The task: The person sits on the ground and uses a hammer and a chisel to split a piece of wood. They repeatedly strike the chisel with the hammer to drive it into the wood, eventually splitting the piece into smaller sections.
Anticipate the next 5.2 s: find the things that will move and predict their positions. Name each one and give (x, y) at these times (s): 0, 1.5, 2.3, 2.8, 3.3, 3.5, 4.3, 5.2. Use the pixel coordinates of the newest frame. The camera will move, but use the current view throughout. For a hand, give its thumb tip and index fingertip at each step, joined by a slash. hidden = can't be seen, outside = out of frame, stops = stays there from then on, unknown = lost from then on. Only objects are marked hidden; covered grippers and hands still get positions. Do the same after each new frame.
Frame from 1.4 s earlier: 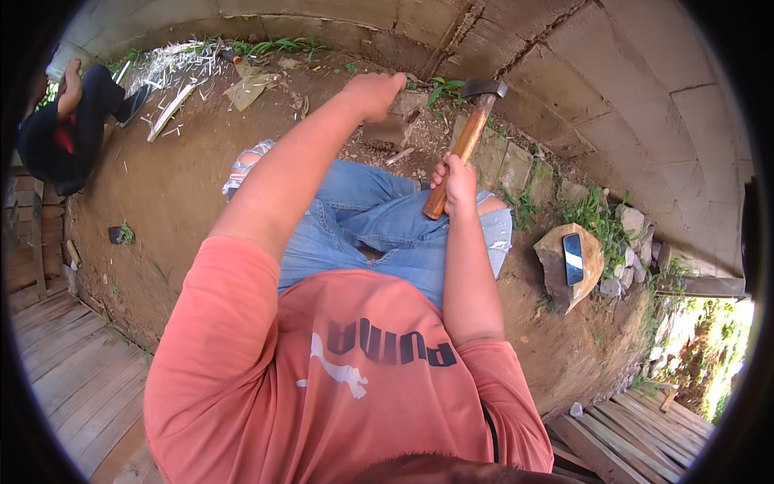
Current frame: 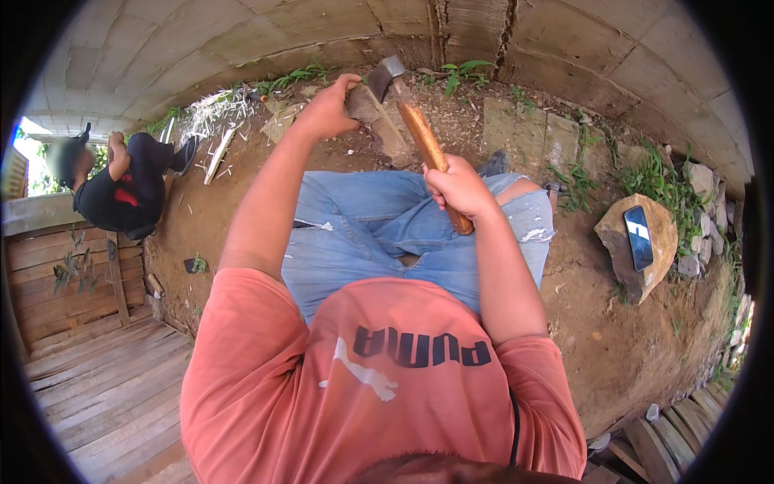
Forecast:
hatchet-like chisel with wooden handle: (422, 137) (401, 182) (419, 177) (422, 174) (424, 174) (427, 173) (427, 181) (421, 181)
claw hammer with wooden handle: (553, 194) (553, 194) (569, 214) (606, 150) (562, 111) (495, 155) (479, 148) (488, 152)
left hand: (358, 125)/(358, 79) (394, 171)/(413, 187) (419, 172)/(433, 188) (430, 175)/(436, 191) (432, 177)/(439, 191) (435, 175)/(442, 189) (432, 181)/(441, 199) (429, 176)/(436, 195)
right hand: (426, 174)/(426, 175) (473, 205)/(481, 198) (563, 234)/(566, 242) (573, 227)/(563, 209) (531, 189)/(526, 191) (505, 197)/(518, 204) (498, 183)/(513, 191) (499, 198)/(510, 200)

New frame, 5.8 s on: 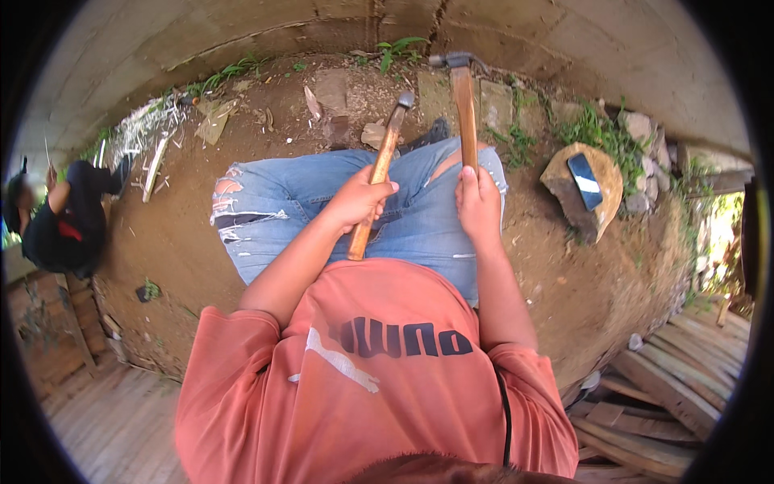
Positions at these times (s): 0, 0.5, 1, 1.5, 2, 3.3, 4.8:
hatchet-like chisel with wooden handle: (382, 167) (268, 90) (304, 75) (284, 64) (290, 83) (319, 119) (331, 116)
claw hammer with wooden handle: (467, 131) (511, 130) (499, 130) (494, 122) (489, 120) (468, 91) hidden
block of wood: (343, 106) (343, 106) (343, 106) (343, 106) (389, 94) (378, 98) (360, 65)
left hand: (397, 186)/(387, 184) (295, 94)/(278, 96) (332, 85)/(306, 82) (304, 75)/(282, 71) (314, 74)/(304, 79) (332, 120)/(328, 121) (343, 113)/(343, 114)
right hand: (466, 169)/(459, 184) (468, 161)/(457, 175) (459, 162)/(451, 177) (456, 162)/(452, 176) (456, 165)/(450, 177) (477, 123)/(483, 127) (374, 53)/(380, 32)

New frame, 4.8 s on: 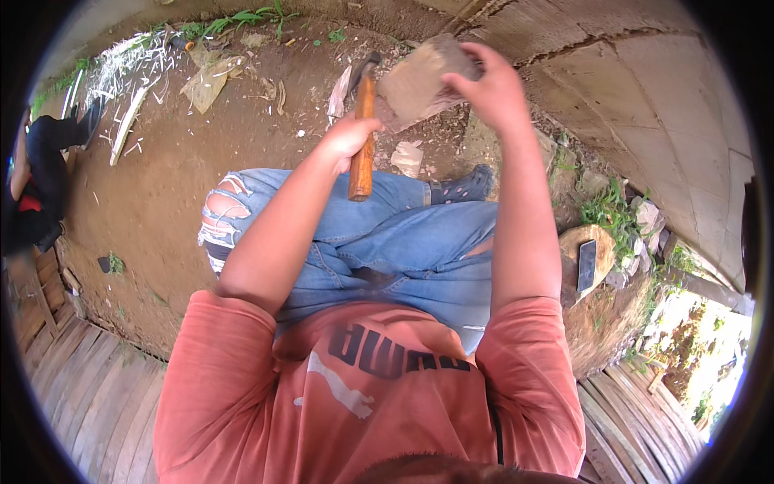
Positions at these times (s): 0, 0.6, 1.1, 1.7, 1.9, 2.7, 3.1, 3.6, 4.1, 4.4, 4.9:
hatchet-like chisel with wooden handle: (364, 122) (302, 144) (416, 173) (399, 177) (388, 184) (390, 183) (404, 175) (408, 159) (420, 163) (437, 160) (457, 159)
claw hammer with wooden handle: hidden (539, 195) (539, 195) (519, 179) (517, 176) (526, 174) (492, 177) (494, 181) (501, 182) (642, 249) (695, 207)
block of wood: (427, 80) (386, 102) (393, 105) stops
left hand: (382, 126)/(377, 121) (330, 161)/(322, 146) (431, 195)/(428, 177) (411, 188)/(412, 179) (396, 186)/(402, 182) (402, 185)/(405, 186) (419, 188)/(419, 176) (424, 169)/(424, 156) (446, 169)/(430, 169) (462, 172)/(445, 171) (485, 171)/(463, 164)
right hand: (453, 75)/(467, 48) (397, 125)/(413, 63) (522, 177)/(541, 161) (501, 202)/(512, 197) (504, 199)/(512, 196) (495, 185)/(503, 176) (470, 187)/(478, 181) (471, 188)/(477, 182) (480, 191)/(486, 186) (582, 230)/(580, 214) (629, 204)/(617, 204)

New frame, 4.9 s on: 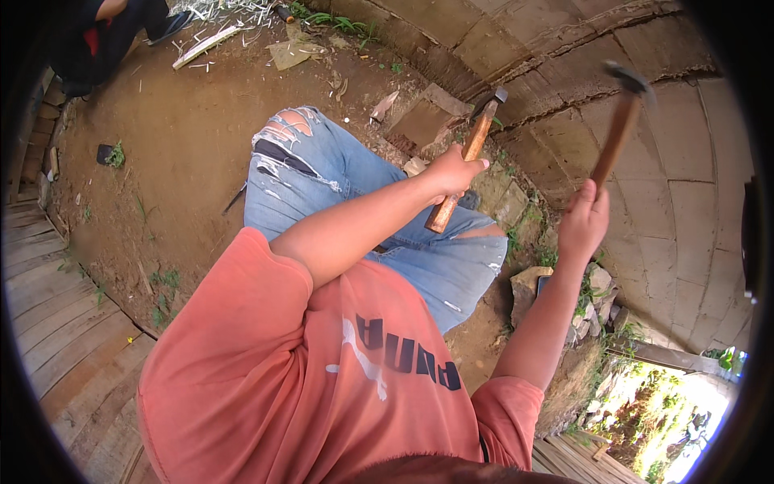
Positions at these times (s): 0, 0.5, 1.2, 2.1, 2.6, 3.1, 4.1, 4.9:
hatchet-like chisel with wooden handle: (469, 155) (472, 157) (464, 156) (422, 121) (422, 118) (402, 140) (424, 107) (438, 74)
claw hammer with wooden handle: (612, 145) (645, 138) (533, 173) (610, 182) (539, 168) (608, 184) (499, 206) (473, 184)
left hand: (487, 163)/(471, 163) (489, 166)/(472, 165) (479, 166)/(464, 165) (421, 130)/(389, 122) (415, 135)/(388, 127) (391, 152)/(371, 140) (410, 120)/(382, 107) (433, 95)/(416, 84)
right hand: (581, 182)/(574, 191) (603, 166)/(592, 181) (530, 198)/(535, 205) (568, 199)/(561, 206) (537, 201)/(544, 205) (586, 216)/(574, 227) (491, 225)/(481, 236) (461, 202)/(454, 209)

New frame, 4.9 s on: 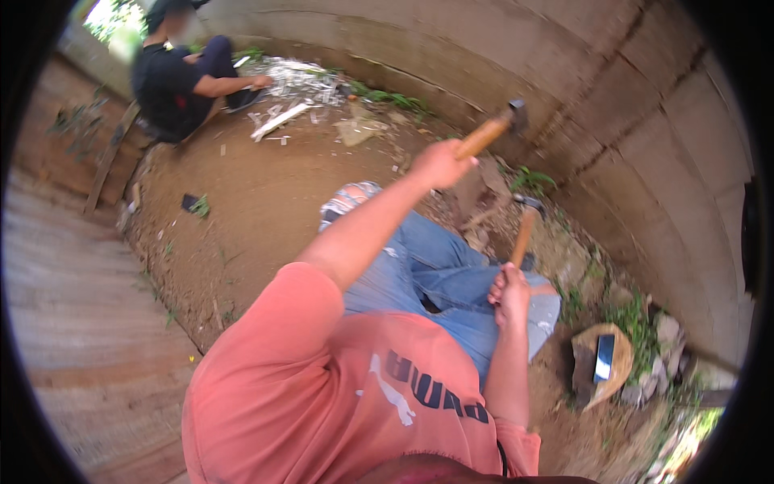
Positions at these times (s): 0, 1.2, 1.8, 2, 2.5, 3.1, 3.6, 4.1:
hatchet-like chisel with wooden handle: (476, 142) (459, 157) (462, 159) (463, 157) (458, 156) (449, 165) stops
claw hammer with wooden handle: (521, 244) (497, 249) (499, 245) (505, 238) (513, 222) (511, 213) (518, 213) (517, 209)
left hand: (474, 162)/(459, 154) (452, 175)/(441, 168) (457, 178)/(445, 170) (457, 174)/(445, 168) (455, 173)/(443, 166) (447, 183)/(439, 182) (450, 186)/(441, 185) (453, 180)/(445, 178)
right hand: (511, 263)/(505, 271) (482, 273)/(480, 282) (488, 263)/(483, 271) (490, 257)/(486, 264) (499, 246)/(498, 251) (500, 235)/(499, 243) stops

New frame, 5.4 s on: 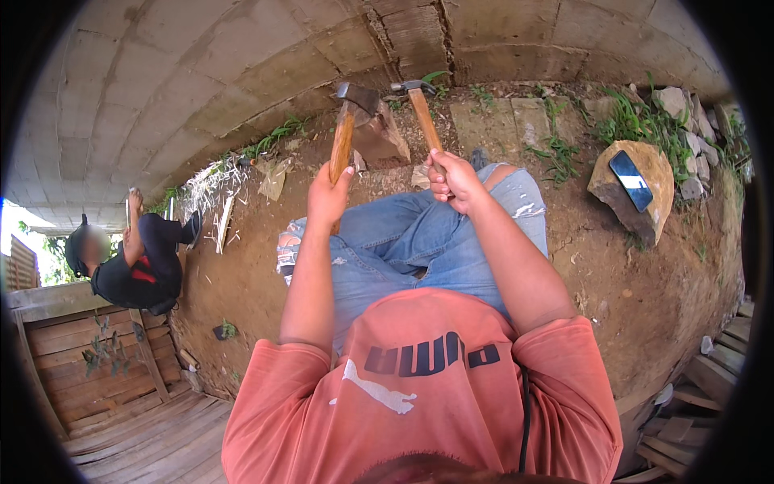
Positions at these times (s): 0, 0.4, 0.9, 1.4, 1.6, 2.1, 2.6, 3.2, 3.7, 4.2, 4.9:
hatchet-like chisel with wooden handle: (341, 149) (346, 147) (355, 143) (355, 143) (359, 141) (361, 139) (355, 142) (360, 144) (368, 176) (340, 143) (339, 98)
claw hammer with wooden handle: (429, 131) (427, 68) (386, 64) (407, 8) (422, 80) (410, 55) (406, 43) (427, 96) (435, 72) (464, 117) (451, 119)
left hand: (351, 169)/(345, 172) (354, 166)/(343, 166) (360, 161)/(349, 161) (361, 161)/(350, 161) (363, 161)/(352, 162) (366, 158)/(356, 160) (363, 160)/(351, 161) (363, 162)/(352, 161) (368, 189)/(360, 185) (343, 164)/(335, 167) (343, 113)/(332, 117)
right hand: (433, 150)/(431, 163) (448, 106)/(464, 109) (420, 89)/(448, 90) (428, 61)/(451, 65) (447, 93)/(472, 91) (434, 83)/(459, 85) (429, 87)/(452, 95) (457, 122)/(477, 121) (452, 112)/(472, 119) (469, 144)/(472, 159) (455, 142)/(458, 156)

